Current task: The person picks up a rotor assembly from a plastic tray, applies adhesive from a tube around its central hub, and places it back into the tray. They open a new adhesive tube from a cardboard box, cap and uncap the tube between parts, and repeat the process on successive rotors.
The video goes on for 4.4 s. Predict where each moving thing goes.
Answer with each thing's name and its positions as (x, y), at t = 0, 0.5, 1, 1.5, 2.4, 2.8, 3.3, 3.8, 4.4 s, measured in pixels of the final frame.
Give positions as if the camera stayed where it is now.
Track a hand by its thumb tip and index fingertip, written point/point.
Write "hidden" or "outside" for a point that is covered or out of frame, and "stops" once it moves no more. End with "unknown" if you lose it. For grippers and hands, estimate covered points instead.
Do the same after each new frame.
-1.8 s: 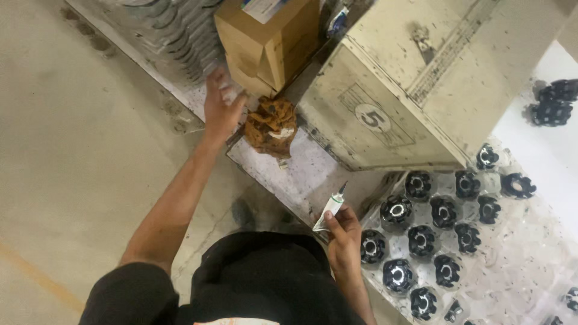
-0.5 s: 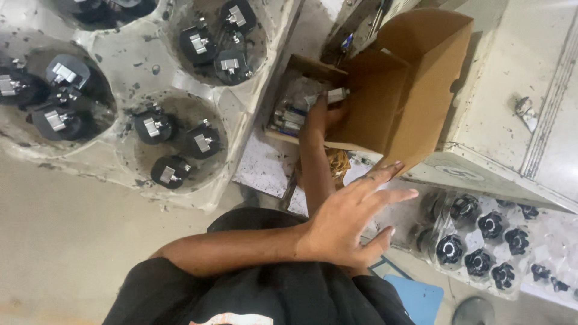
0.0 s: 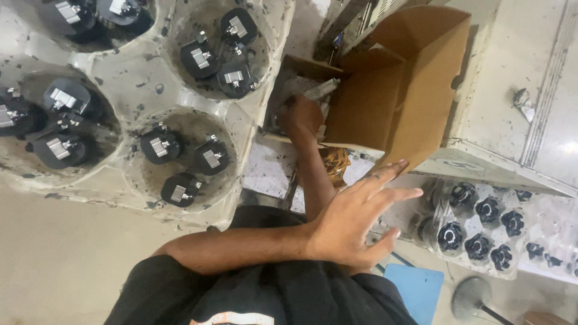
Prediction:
brown cardboard box with hinged lid: (349, 102) (342, 105) (335, 116) (335, 116) (344, 124) (347, 125) (351, 118) (350, 110) (346, 124)
blue and white adhesive tube: hidden hidden (291, 122) (287, 162) (347, 135) (346, 133) (316, 96) (312, 105) (312, 105)
blue and white adhesive tube: hidden hidden hidden hidden hidden hidden hidden (321, 158) (314, 176)
left hand: (390, 233)/(413, 191) (364, 209)/(375, 168) (287, 164)/(265, 133) (281, 185)/(287, 182) (301, 151)/(309, 130) (297, 110)/(299, 82) (304, 105)/(307, 95) (309, 156)/(315, 152) (317, 173)/(309, 147)
right hand: (280, 105)/(284, 98) (280, 109)/(283, 103) (307, 135)/(309, 131) (290, 166)/(302, 147) (336, 144)/(350, 130) (335, 142)/(350, 132) (333, 116)/(338, 89) (315, 162)/(321, 141) (305, 198)/(307, 176)

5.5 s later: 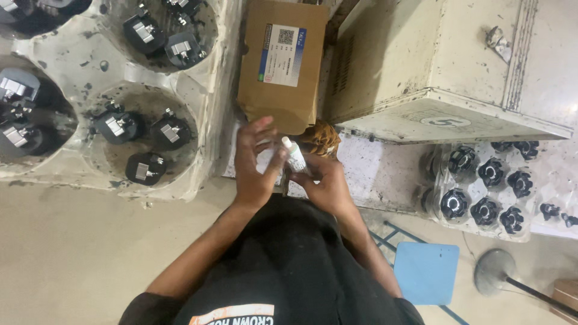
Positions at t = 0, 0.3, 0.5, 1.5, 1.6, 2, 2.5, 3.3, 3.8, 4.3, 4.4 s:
brown cardboard box with hinged lid: (282, 68) (284, 68) (299, 82) (316, 71) (319, 73) (341, 81) (341, 81) (341, 81) (341, 81) (348, 82) (352, 78)
blue and white adhesive tube: (294, 155) (283, 167) (271, 154) (309, 77) (313, 83) (322, 90) (312, 85) stops
blue and white adhesive tube: hidden hidden hidden hidden hidden hidden (300, 110) (286, 158) (326, 166) (365, 169) (365, 169)
left hand: (282, 154)/(264, 129) (272, 129)/(250, 106) (337, 170)/(331, 119) (283, 82)/(283, 86) (293, 85)/(287, 89) (300, 88)/(294, 85) (293, 113)/(300, 99) (290, 147)/(289, 132) (281, 151)/(261, 128) (352, 175)/(334, 130) (366, 189)/(356, 138)
right hand: (293, 176)/(294, 157) (293, 183)/(294, 165) (284, 172)/(286, 152) (310, 98)/(311, 83) (314, 101)/(313, 93) (322, 119)/(321, 101) (305, 129)/(311, 95) (286, 180)/(287, 168) (325, 182)/(322, 173) (328, 174)/(338, 163) (296, 177)/(301, 164)

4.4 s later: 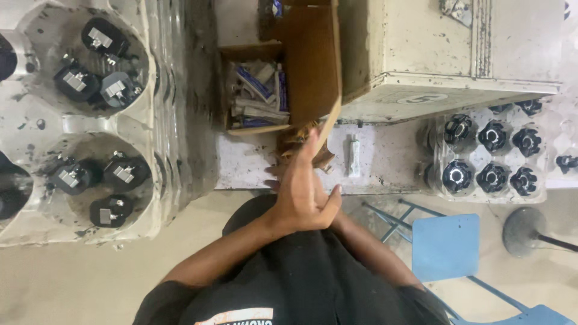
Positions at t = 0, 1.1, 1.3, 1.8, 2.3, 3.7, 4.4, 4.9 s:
brown cardboard box with hinged lid: (278, 81) (291, 126) stops
clear plastic bag: (251, 102) (224, 79) (228, 94) (242, 104) (230, 112) hidden hidden hidden
small translucent nozzle tip: hidden hidden hidden hidden hidden (289, 164) (318, 188) (343, 180)
left hand: (336, 186)/(310, 138) (238, 133)/(208, 108) (244, 128)/(229, 110) (241, 131)/(240, 121) (242, 137)/(222, 120) (275, 174)/(269, 159) (325, 185)/(323, 181) (342, 177)/(340, 175)
right hand: (274, 181)/(277, 168) (233, 89)/(240, 88) (240, 123)/(240, 120) (244, 128)/(249, 129) (231, 121)/(245, 112) (298, 168)/(292, 170) (337, 170)/(345, 164) (348, 180)/(352, 171)

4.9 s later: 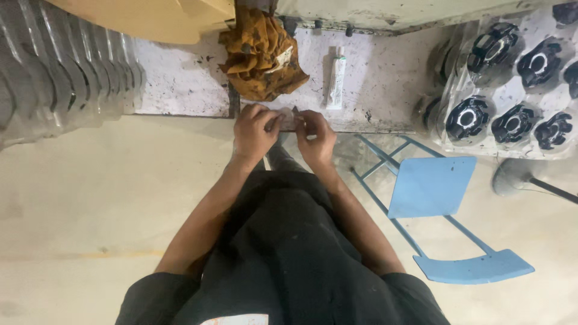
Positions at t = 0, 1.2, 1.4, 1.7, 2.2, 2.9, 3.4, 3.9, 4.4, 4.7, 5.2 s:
blue and white adhesive tube: (336, 79) (336, 79) (336, 79) (336, 79) (336, 79) (336, 79) (336, 79) (336, 77) (301, 152) (306, 191) (253, 203)
left hand: (286, 112)/(281, 110) (292, 104)/(290, 102) (291, 103)/(290, 101) (291, 103)/(290, 102) (292, 102)/(289, 101) (291, 104)/(291, 101) (292, 107)/(291, 105) (264, 132)/(267, 137) (297, 188)/(297, 182) (285, 234)/(287, 238) (224, 257)/(226, 256)
right hand: (295, 116)/(299, 104) (299, 109)/(297, 105) (298, 107)/(297, 104) (299, 109)/(297, 105) (297, 107)/(296, 102) (294, 107)/(291, 100) (300, 116)/(298, 110) (329, 94)/(352, 70) (309, 182)/(303, 176) (303, 223)/(299, 242) (238, 271)/(245, 261)

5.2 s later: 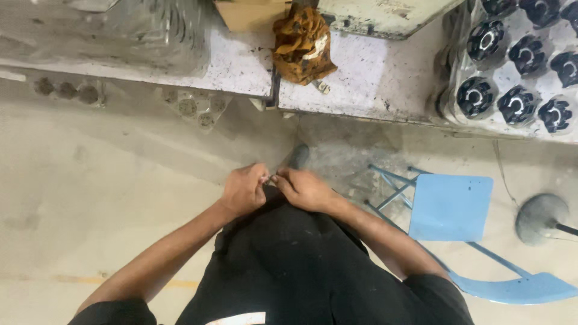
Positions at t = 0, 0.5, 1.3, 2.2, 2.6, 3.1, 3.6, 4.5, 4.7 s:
blue and white adhesive tube: (277, 181) (244, 202) (256, 211) (275, 204) (281, 214) (324, 234) (449, 215) outside (577, 92)
small translucent nozzle tip: hidden hidden hidden hidden (253, 188) (321, 222) (500, 202) outside outside
left hand: (259, 180)/(262, 175) (220, 206)/(217, 204) (239, 206)/(233, 203) (243, 132)/(254, 141) (253, 190)/(270, 180) (326, 230)/(320, 199) (500, 206)/(514, 186) outside outside
right hand: (275, 180)/(279, 180) (234, 209)/(240, 208) (244, 218)/(253, 209) (262, 204)/(270, 199) (266, 224)/(281, 211) (326, 246)/(343, 235) (488, 222)/(486, 216) outside outside

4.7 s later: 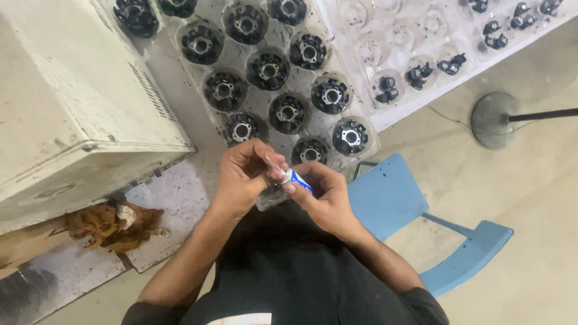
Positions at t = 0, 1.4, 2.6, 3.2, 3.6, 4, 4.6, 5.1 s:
blue and white adhesive tube: (300, 183) (364, 137) (314, 151) (335, 119) (353, 110) (358, 113) (388, 78) (382, 111)
small translucent nozzle tip: (275, 167) (332, 121) (276, 162) (299, 125) (338, 86) (349, 82) (377, 62) (332, 115)
black rotor assembly with metal hub: hidden hidden hidden hidden hidden outside (219, 32) (271, 71)
left hand: (282, 173)/(270, 164) (340, 126)/(331, 97) (284, 155)/(254, 159) (310, 116)/(279, 120) (251, 115)/(245, 104) (238, 119)/(246, 96) (233, 35)/(211, 38) (249, 107)/(235, 45)
right hand: (286, 185)/(287, 178) (352, 127)/(339, 137) (328, 140)/(326, 131) (343, 126)/(334, 113) (359, 119)/(349, 109) (366, 123)/(356, 110) (399, 89)/(391, 75) (393, 119)/(403, 100)

